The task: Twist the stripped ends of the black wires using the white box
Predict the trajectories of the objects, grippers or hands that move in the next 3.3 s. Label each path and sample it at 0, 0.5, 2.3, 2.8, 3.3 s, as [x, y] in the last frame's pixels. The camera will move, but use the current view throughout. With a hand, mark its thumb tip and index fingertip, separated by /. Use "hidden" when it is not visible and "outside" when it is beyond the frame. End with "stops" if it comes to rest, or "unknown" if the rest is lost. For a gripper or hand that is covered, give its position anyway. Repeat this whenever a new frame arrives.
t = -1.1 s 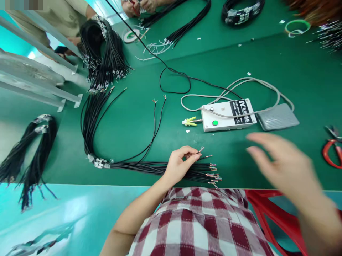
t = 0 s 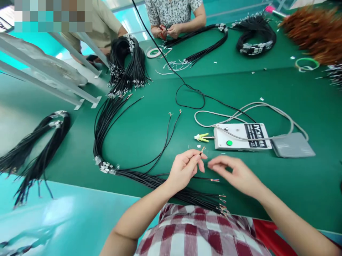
black wire with stripped ends: [200, 154] [202, 161] [187, 168] [182, 172] [184, 168]
red-handled scissors: outside outside hidden hidden [226, 190]
left hand: [203, 153]/[206, 158] [204, 161]/[206, 169] [189, 168]/[195, 157] [180, 173]/[186, 160] [184, 169]/[185, 172]
right hand: [210, 171]/[206, 171] [203, 156]/[204, 158] unknown

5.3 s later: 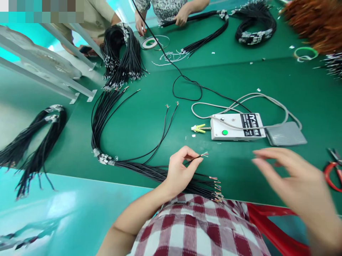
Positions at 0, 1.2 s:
left hand: [202, 158]/[197, 159] [199, 150]/[198, 150]
right hand: [244, 159]/[242, 156] [199, 150]/[200, 153]

